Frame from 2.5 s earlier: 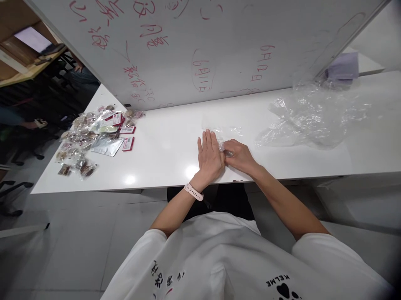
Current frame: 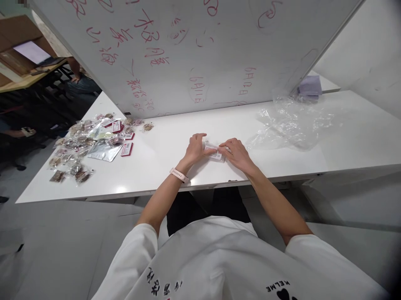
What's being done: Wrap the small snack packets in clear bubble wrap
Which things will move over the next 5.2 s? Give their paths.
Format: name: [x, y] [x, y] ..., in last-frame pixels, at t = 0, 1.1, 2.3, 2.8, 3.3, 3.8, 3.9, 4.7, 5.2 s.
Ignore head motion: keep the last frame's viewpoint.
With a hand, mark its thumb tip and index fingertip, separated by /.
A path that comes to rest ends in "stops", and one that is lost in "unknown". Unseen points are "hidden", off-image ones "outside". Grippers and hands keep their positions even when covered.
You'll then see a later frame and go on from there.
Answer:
red and white snack packet: [215, 154] [231, 131] [376, 60] [332, 77] [305, 88] [308, 84] [308, 84] [308, 84] hidden
small clear wrap sheet: [212, 150] [231, 128] [373, 59] [330, 76] [304, 87] [307, 83] [307, 83] [307, 83] hidden
large clear wrap sheet: hidden hidden hidden hidden hidden hidden [263, 132] [246, 144] [215, 167]
crumpled pile of clear wrap: [291, 123] [291, 123] [291, 123] [291, 123] [291, 123] [291, 123] [289, 119] [282, 121] [253, 148]
right hand: [219, 148]/[219, 148] [233, 139]/[235, 131] [369, 72]/[369, 70] unknown

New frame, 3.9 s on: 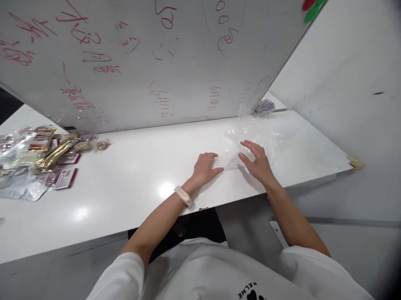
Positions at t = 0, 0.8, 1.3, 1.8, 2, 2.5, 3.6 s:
large clear wrap sheet: [229, 154] [211, 176] [179, 203] [170, 185] [166, 204] [174, 184] [167, 190]
crumpled pile of clear wrap: [251, 142] [243, 153] [218, 181] [198, 199] [198, 199] [234, 165] [270, 162]
left hand: [223, 168]/[218, 161] [170, 192]/[175, 189] [163, 199]/[161, 199] [119, 193]/[120, 195] [120, 192]/[121, 194] [115, 191]/[117, 192] [157, 202]/[153, 177]
right hand: [239, 154]/[240, 144] [223, 170]/[219, 167] [150, 272]/[147, 268] [222, 176]/[210, 174] [257, 294]/[239, 288] [205, 184]/[204, 176] [180, 178]/[172, 167]

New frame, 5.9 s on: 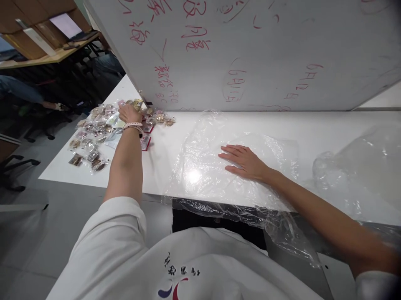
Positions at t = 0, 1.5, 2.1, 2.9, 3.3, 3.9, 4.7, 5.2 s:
large clear wrap sheet: [226, 171] [237, 170] [230, 169] [227, 167] [224, 165] [224, 166] [226, 167] [213, 165]
long gold snack packet: [139, 113] [247, 177] [238, 186] [233, 184] [228, 181] [225, 179] [229, 176] [225, 181]
left hand: [146, 106]/[139, 108] [246, 182]/[245, 167] [205, 187]/[204, 190] [219, 188]/[219, 182] [215, 180]/[211, 175] [211, 176]/[211, 169] [219, 178]/[225, 171] [220, 183]/[225, 178]
right hand: [226, 168]/[218, 157] [288, 228]/[266, 224] [259, 162]/[248, 165] [249, 185]/[239, 176] [242, 177]/[240, 168] [234, 171]/[236, 171] [275, 181]/[276, 182] [229, 189]/[218, 174]

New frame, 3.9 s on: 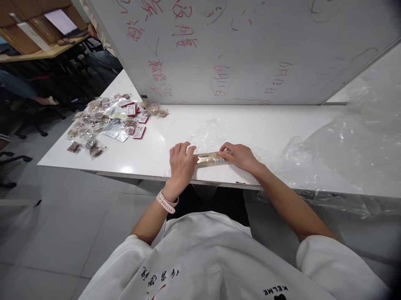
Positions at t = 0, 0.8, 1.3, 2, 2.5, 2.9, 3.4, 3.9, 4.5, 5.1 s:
large clear wrap sheet: [210, 148] [213, 149] [201, 147] [198, 149] [207, 143] [210, 146] [212, 147] [211, 141] [216, 141] [216, 140]
long gold snack packet: [211, 158] [214, 156] [210, 159] [203, 161] [210, 158] [210, 156] [211, 151] [211, 144] [216, 143] [216, 141]
left hand: [199, 156]/[198, 150] [206, 158]/[211, 153] [206, 162]/[211, 158] [181, 155]/[179, 146] [210, 162]/[211, 156] [205, 156]/[204, 155] [207, 144]/[204, 146] [207, 140]/[202, 134] [218, 130]/[220, 133] [208, 141]/[216, 139]
right hand: [219, 152]/[221, 154] [251, 157]/[253, 160] [213, 166]/[204, 154] [212, 167]/[204, 159] [217, 164]/[210, 160] [217, 156]/[214, 153] [218, 155]/[215, 149] [220, 139]/[221, 139] [219, 145]/[218, 144] [219, 137]/[220, 133]

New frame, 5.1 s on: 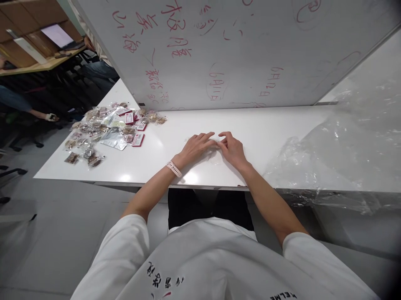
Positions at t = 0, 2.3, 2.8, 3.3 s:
large clear wrap sheet: [215, 144] [328, 109] stops
long gold snack packet: [215, 145] [328, 110] stops
crumpled pile of clear wrap: [338, 154] [338, 154] [344, 140] [317, 159]
left hand: [207, 146]/[215, 144] [233, 133]/[234, 137] [278, 195]/[303, 170] [268, 171]/[268, 155]
right hand: [218, 142]/[219, 138] [350, 77]/[360, 71] unknown

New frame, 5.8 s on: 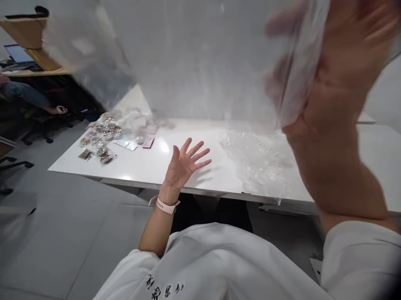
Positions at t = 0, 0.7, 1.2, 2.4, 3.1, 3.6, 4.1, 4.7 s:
crumpled pile of clear wrap: [207, 67] [277, 145] stops
clear bubble wrap sheet: [257, 163] [212, 164] [200, 167] [190, 166] [196, 166] [197, 164] [191, 167] [191, 170]
red and white snack packet: [148, 142] [148, 142] [148, 142] [177, 143] [182, 133] [218, 162] [206, 166] [204, 170]
left hand: [177, 142]/[198, 138] [195, 165]/[193, 150] [180, 153]/[182, 151] [174, 149]/[176, 140] [181, 141]/[178, 138] [212, 178]/[215, 160] [190, 188]/[195, 186] [196, 186]/[203, 184]
right hand: [305, 23]/[273, 33] [246, 156]/[251, 145] [206, 171]/[201, 161] [208, 169]/[203, 162] [215, 157]/[210, 149] [223, 153]/[218, 149] [200, 173]/[196, 163] [205, 179]/[200, 165]

